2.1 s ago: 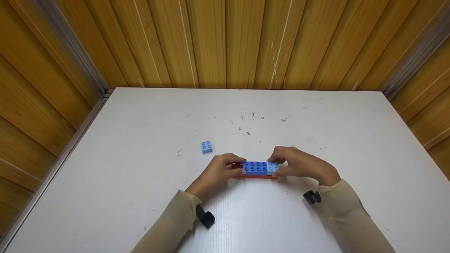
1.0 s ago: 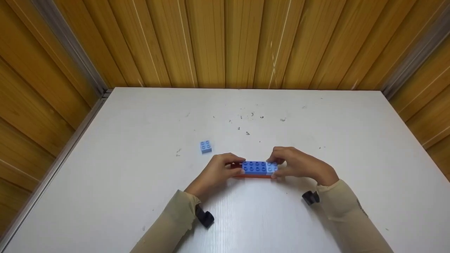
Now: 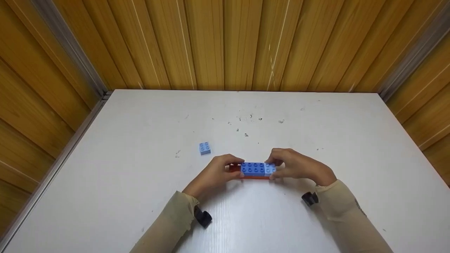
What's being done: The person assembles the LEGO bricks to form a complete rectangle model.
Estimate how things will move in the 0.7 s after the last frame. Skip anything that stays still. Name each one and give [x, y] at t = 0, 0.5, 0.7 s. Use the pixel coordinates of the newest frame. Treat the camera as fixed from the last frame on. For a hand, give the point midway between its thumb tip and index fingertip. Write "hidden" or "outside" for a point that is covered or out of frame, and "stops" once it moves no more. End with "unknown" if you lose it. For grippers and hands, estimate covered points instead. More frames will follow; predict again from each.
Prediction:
left hand: [248, 171] [244, 168] [239, 163]

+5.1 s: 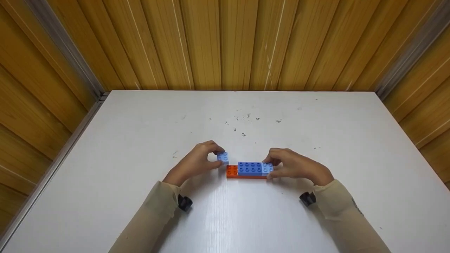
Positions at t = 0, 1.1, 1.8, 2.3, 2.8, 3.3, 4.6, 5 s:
small light blue square brick: [223, 158] [230, 165] [232, 167] [232, 167] [232, 168] [232, 168] [232, 166] [233, 161]
left hand: [228, 161] [234, 167] [236, 169] [237, 170] [237, 170] [237, 171] [238, 169] [237, 163]

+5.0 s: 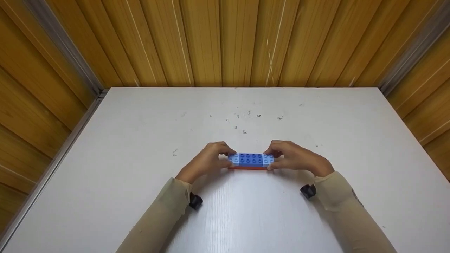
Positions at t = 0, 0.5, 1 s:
small light blue square brick: [233, 160] [234, 155] [234, 150]
blue and red brick assembly: [251, 162] [251, 156] [251, 151]
left hand: [238, 162] [238, 156] [238, 150]
right hand: [271, 165] [270, 160] [269, 155]

